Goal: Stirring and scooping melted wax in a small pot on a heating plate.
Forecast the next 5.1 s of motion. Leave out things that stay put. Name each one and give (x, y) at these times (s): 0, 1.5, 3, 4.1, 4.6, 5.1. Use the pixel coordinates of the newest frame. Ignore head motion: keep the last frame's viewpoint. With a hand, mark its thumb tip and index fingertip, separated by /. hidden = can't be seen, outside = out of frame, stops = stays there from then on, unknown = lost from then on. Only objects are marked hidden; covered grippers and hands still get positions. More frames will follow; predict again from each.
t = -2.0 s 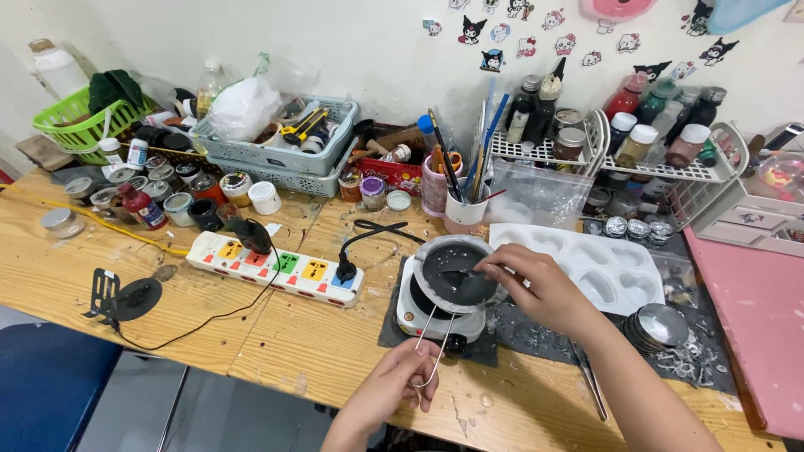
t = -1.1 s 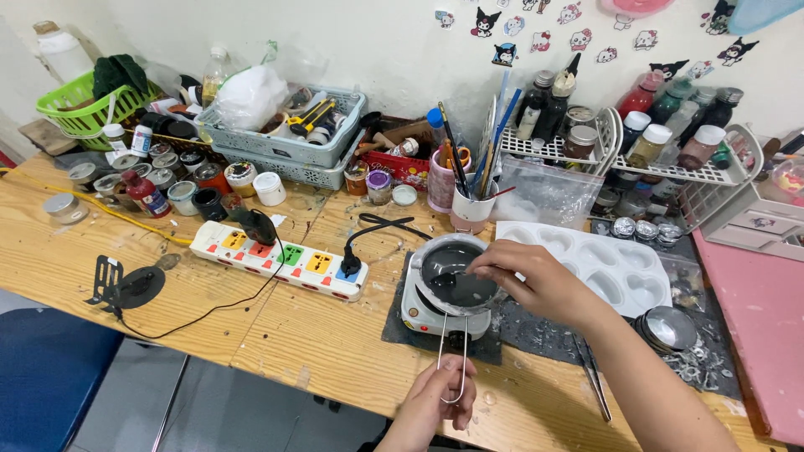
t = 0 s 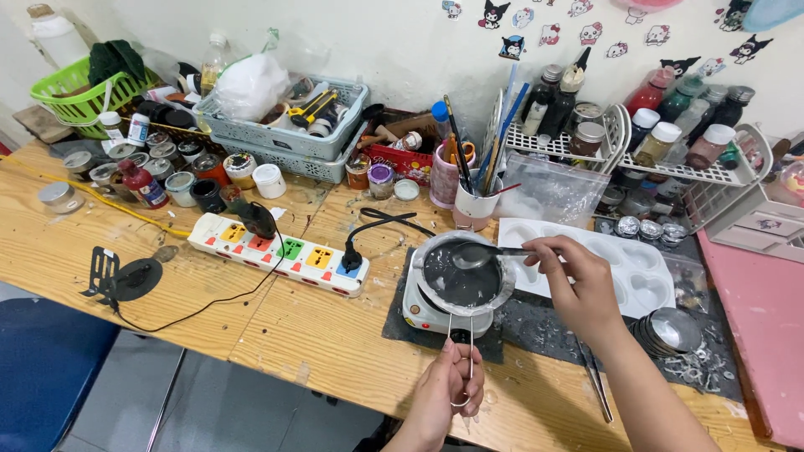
metal spoon: (505, 252) (502, 292) (503, 276) (498, 288) (503, 294) (498, 295)
right hand: (543, 247)/(532, 245) (522, 291)/(510, 290) (547, 282)/(533, 274) (542, 291)/(526, 285) (516, 291)/(507, 284) (542, 295)/(526, 289)

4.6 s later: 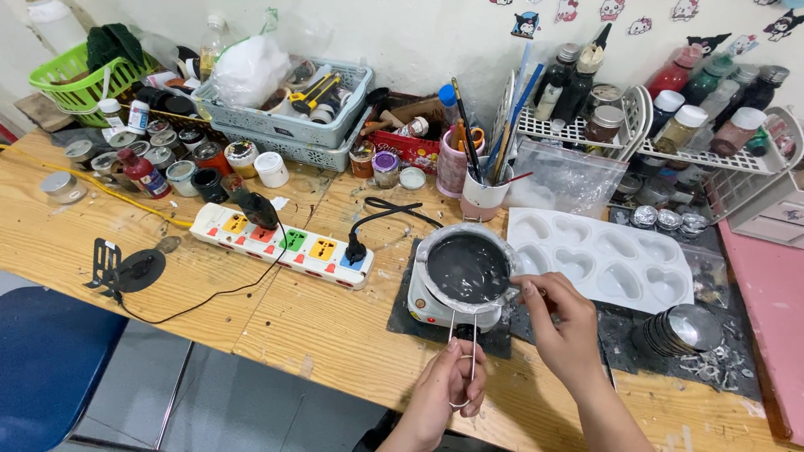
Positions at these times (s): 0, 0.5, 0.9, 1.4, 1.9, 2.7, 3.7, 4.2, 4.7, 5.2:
right hand: (524, 290)/(514, 282) (551, 294)/(535, 287) (549, 301)/(537, 290) (528, 296)/(520, 283) (547, 289)/(531, 282) (525, 298)/(516, 292) (557, 309)/(543, 302) (566, 295)/(549, 289) (559, 307)/(546, 301) (577, 303)/(561, 299)

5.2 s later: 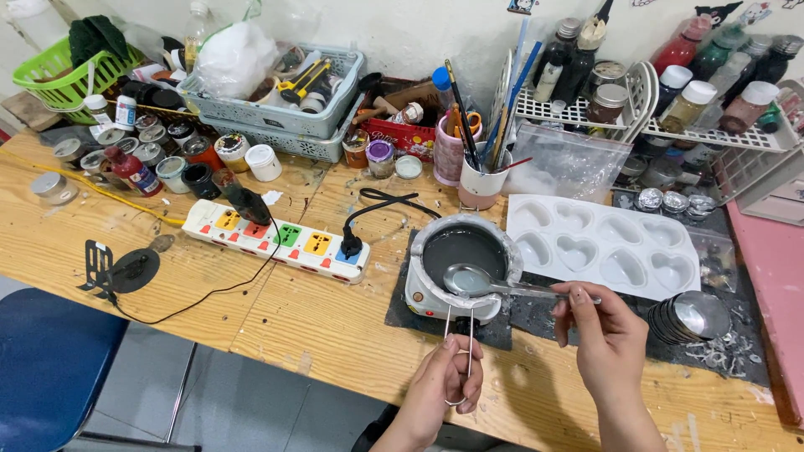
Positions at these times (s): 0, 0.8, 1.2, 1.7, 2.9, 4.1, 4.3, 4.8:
metal spoon: (521, 290) (518, 279) (521, 264) (506, 289) (501, 286) (512, 295) (513, 295) (516, 284)
left hand: (448, 337)/(476, 358) (448, 337)/(477, 358) (448, 338)/(476, 358) (447, 337)/(475, 358) (446, 338)/(474, 358) (424, 330)/(456, 356) stops
right hand: (577, 292)/(560, 289) (574, 278)/(554, 277) (547, 281)/(537, 265) (537, 290)/(520, 287) (516, 290)/(503, 281) (575, 310)/(557, 305) (571, 309)/(555, 305) (574, 278)/(553, 277)

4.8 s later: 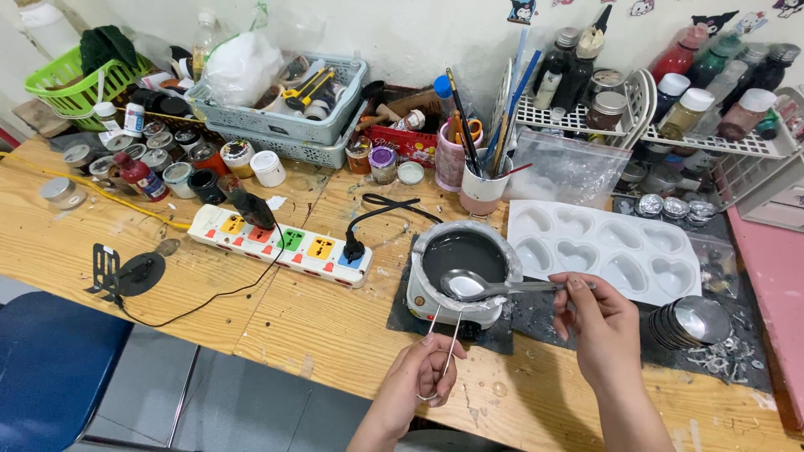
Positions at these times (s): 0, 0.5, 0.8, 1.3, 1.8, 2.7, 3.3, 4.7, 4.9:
metal spoon: (518, 288) (541, 286) (601, 292) (515, 268) (511, 296) (507, 273) (495, 297) (499, 288) (501, 288)
left hand: (427, 333)/(461, 356) (429, 335)/(461, 357) (421, 333)/(452, 357) (423, 334)/(454, 355) (421, 333)/(454, 356) (390, 335)/(420, 340) (376, 319)/(399, 320) (372, 316)/(395, 314) (372, 316)/(396, 314)
right hand: (575, 281)/(554, 280) (606, 283)/(583, 279) (676, 299)/(648, 292) (541, 289)/(531, 273) (544, 296)/(525, 292) (530, 290)/(522, 276) (539, 305)/(522, 297) (551, 292)/(533, 287) (555, 285)/(535, 284)

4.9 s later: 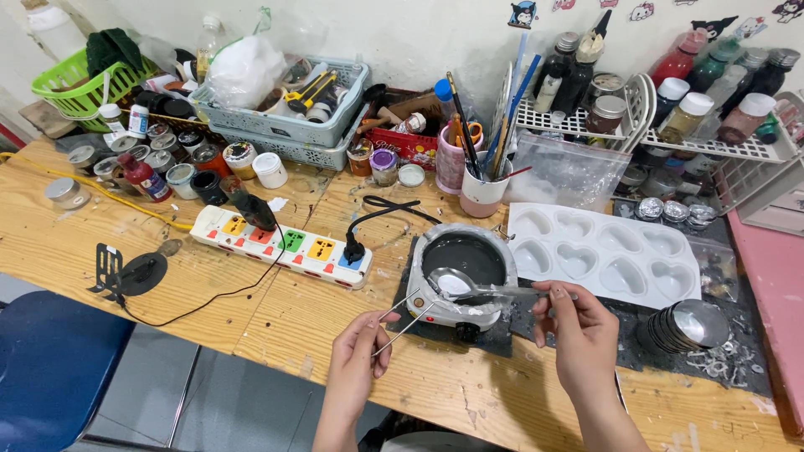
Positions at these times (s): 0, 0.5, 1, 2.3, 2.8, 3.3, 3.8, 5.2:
metal spoon: (502, 291) (492, 279) (493, 281) outside outside (566, 267) (505, 291) (501, 290)
small wax pot with wire handle: (464, 270) (460, 270) (461, 271) (413, 283) (405, 276) (461, 264) stops
left hand: (375, 318)/(398, 316) (373, 321)/(397, 319) (373, 321)/(396, 319) (330, 335)/(355, 329) (341, 319)/(359, 315) (378, 320)/(396, 315) (387, 323)/(403, 317) (392, 325)/(409, 319)
right hand: (557, 289)/(538, 288) (540, 275)/(523, 273) (538, 271)/(522, 270) outside outside (620, 292)/(606, 278) (529, 293)/(512, 287) (544, 307)/(526, 299)

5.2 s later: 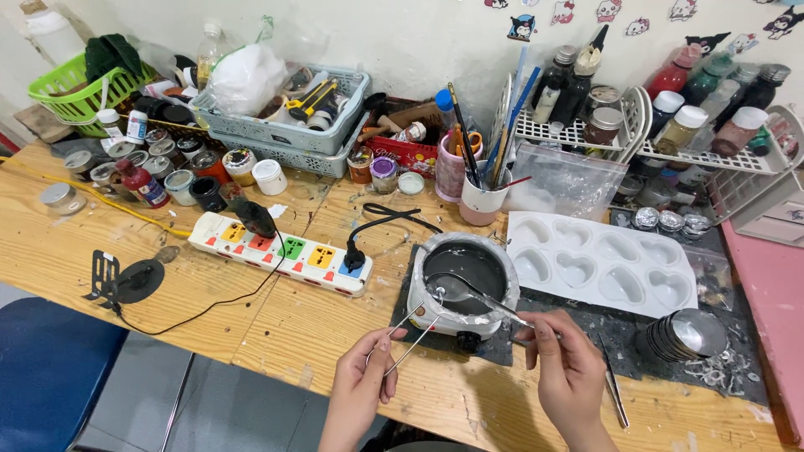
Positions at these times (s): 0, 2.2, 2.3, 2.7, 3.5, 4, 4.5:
metal spoon: (499, 308) outside outside (536, 284) (503, 301) (507, 288) (502, 295)
right hand: (542, 326)/(524, 316) outside outside (565, 314)/(556, 294) (562, 304)/(540, 301) (528, 299)/(518, 286) (555, 298)/(537, 290)

